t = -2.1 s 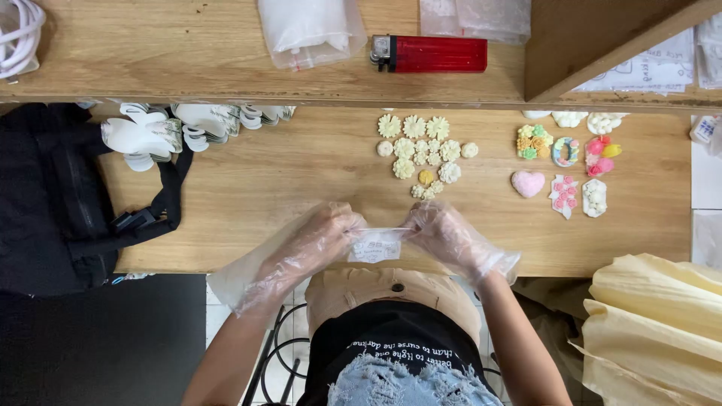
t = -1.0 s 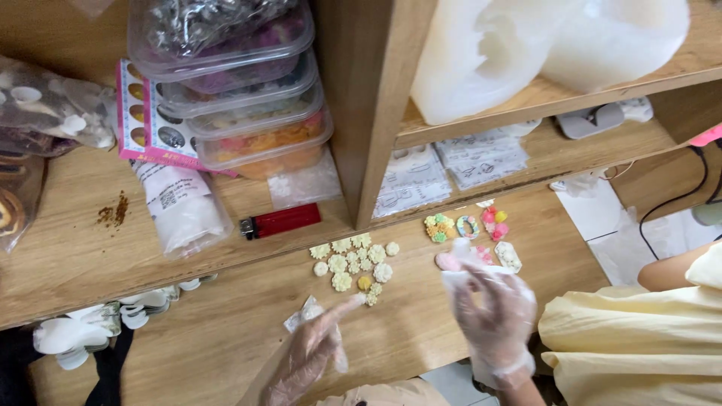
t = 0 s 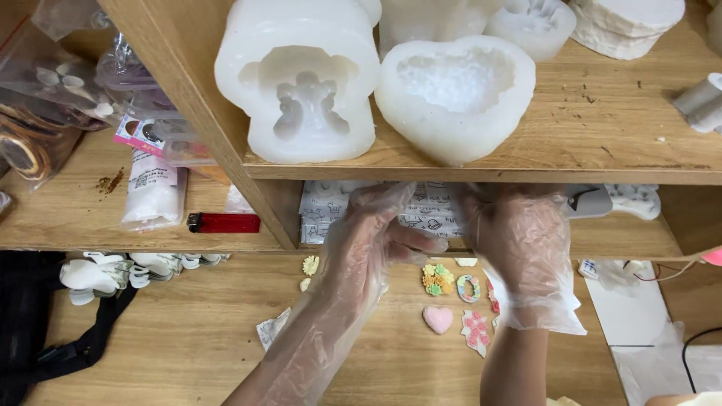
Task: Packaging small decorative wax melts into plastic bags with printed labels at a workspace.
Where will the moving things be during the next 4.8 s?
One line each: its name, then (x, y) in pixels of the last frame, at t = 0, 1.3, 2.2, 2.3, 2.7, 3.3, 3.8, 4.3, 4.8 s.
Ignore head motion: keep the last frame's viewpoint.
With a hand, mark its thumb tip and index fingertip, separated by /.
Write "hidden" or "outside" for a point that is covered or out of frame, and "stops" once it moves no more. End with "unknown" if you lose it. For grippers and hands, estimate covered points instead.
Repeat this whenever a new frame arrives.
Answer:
printed plastic bag: hidden hidden hidden hidden (422, 218) (267, 353) (220, 342) (179, 356) (200, 356)
left hand: (384, 201)/(404, 185) (475, 211)/(472, 202) (498, 211)/(482, 184) (492, 199)/(478, 184) (388, 248)/(401, 213) (207, 358)/(247, 333) (185, 369)/(224, 334) (184, 359)/(199, 344) (197, 358)/(216, 339)
right hand: (465, 189)/(479, 169) (474, 188)/(484, 177) (469, 195)/(500, 168) (473, 187)/(498, 157) (469, 183)/(489, 161) (279, 367)/(293, 315) (252, 353)/(263, 344) (202, 375)/(203, 343) (235, 364)/(242, 351)

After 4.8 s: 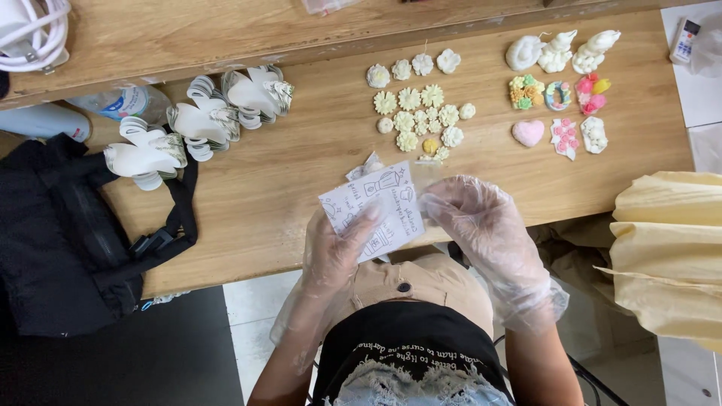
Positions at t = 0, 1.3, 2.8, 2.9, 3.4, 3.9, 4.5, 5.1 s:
printed plastic bag: (375, 211) (418, 179) (424, 170) (431, 173) (454, 186) (453, 183) (446, 204) (407, 222)
left hand: (375, 212)/(376, 192) (421, 181)/(417, 169) (414, 169)/(401, 127) (411, 176)/(407, 131) (437, 190)/(442, 138) (453, 209)/(421, 166) (427, 178)/(429, 174) (390, 192)/(394, 199)
right hand: (435, 207)/(429, 194) (445, 175)/(431, 158) (438, 174)/(439, 167) (451, 174)/(451, 167) (466, 185)/(471, 186) (468, 187)/(471, 188) (472, 197)/(471, 192) (470, 186)/(473, 168)

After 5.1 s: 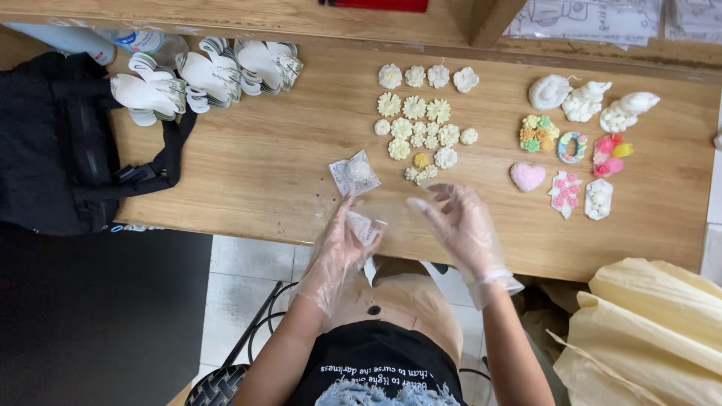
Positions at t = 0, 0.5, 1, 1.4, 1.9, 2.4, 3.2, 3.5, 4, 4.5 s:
printed plastic bag: (363, 227) (308, 249) (308, 230) (331, 190) (324, 186) (314, 184) (313, 189) (317, 185) (321, 198) (318, 192)
white flower wax melt: (466, 79) (452, 83) (466, 85) (365, 208) (309, 219) (288, 204) (281, 192) (300, 184) (304, 195) (301, 191)
left hand: (350, 194)/(359, 201) (278, 233)/(294, 231) (275, 219)/(300, 216) (292, 179)/(321, 172) (288, 161)/(324, 162) (278, 151)/(314, 144) (295, 158)/(324, 152) (299, 162)/(332, 158) (309, 172)/(343, 178) (304, 170)/(342, 179)
right hand: (416, 208)/(427, 190) (448, 104)/(465, 63) (453, 96)/(471, 85) (392, 211)/(367, 201) (321, 241)/(327, 217) (300, 228)/(312, 198) (307, 213)/(306, 182) (319, 217)/(312, 188) (336, 210)/(335, 192) (330, 213)/(331, 188)

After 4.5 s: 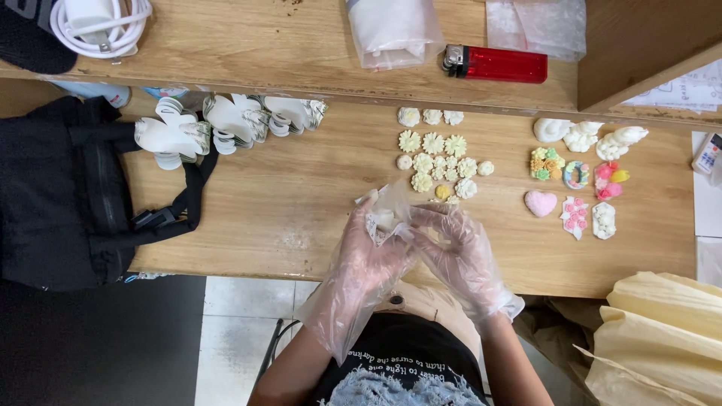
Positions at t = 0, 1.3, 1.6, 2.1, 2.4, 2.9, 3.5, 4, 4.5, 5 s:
printed plastic bag: (387, 218) (407, 248) (415, 249) (410, 257) (405, 257) (405, 248) (369, 246) (370, 170) (371, 181) (371, 181)
white flower wax melt: (384, 217) hidden hidden hidden hidden hidden hidden (378, 167) (373, 177) (373, 177)
left hand: (369, 196)/(400, 205) (403, 230)/(409, 218) (392, 234)/(403, 220) (382, 228)/(391, 227) (381, 226)/(391, 220) (395, 242)/(400, 221) (346, 235)/(344, 212) (342, 247)/(335, 227) (368, 242)/(367, 225) (668, 272)/(659, 251)
right hand: (410, 238)/(411, 214) (431, 232)/(430, 214) (442, 222)/(439, 213) (443, 236)/(437, 236) (445, 245)/(437, 243) (421, 255)/(424, 239) (393, 241)/(396, 239) (361, 187)/(368, 182) (471, 216)/(472, 210) outside

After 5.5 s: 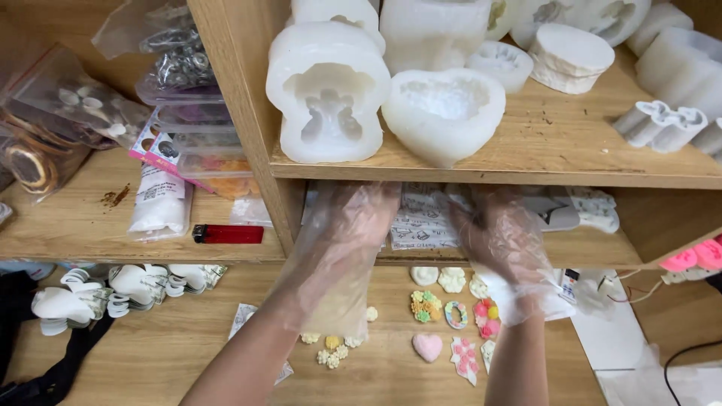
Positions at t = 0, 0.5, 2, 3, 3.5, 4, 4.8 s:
printed plastic bag: hidden hidden (363, 288) (198, 364) (191, 360) (218, 342) (193, 344)
left hand: (394, 194)/(402, 166) (412, 178)/(394, 155) (335, 326)/(335, 313) (186, 374)/(198, 347) (186, 373)/(192, 349) (222, 374)/(199, 344) (187, 344)/(202, 322)
right hand: (447, 206)/(460, 182) (456, 206)/(468, 184) (560, 265)/(537, 265) (218, 387)/(245, 356) (208, 379)/(221, 363) (248, 364)/(251, 352) (206, 352)/(208, 353)

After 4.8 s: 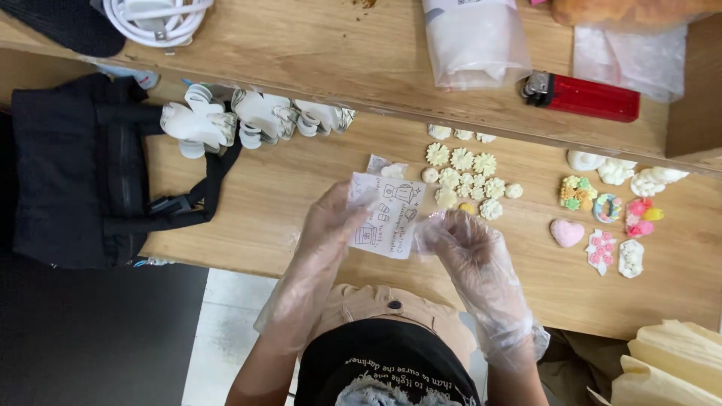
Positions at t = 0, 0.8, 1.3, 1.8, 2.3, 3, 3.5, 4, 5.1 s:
printed plastic bag: (382, 215) (374, 222) (388, 202) (409, 176) (385, 176) (374, 175) (374, 179) (390, 197) (384, 197)
left hand: (368, 212)/(366, 184) (362, 218)/(365, 186) (404, 226)/(360, 175) (393, 211)/(365, 164) (392, 201)/(364, 164) (365, 191)/(344, 146) (362, 173)/(344, 131) (381, 209)/(368, 158) (357, 157)/(390, 170)
right hand: (426, 234)/(419, 232) (427, 229)/(423, 220) (414, 225)/(416, 213) (414, 224)/(415, 215) (402, 230)/(397, 216) (390, 201)/(400, 210) (391, 203)/(393, 203) (413, 193)/(424, 197) (405, 211)/(403, 199)

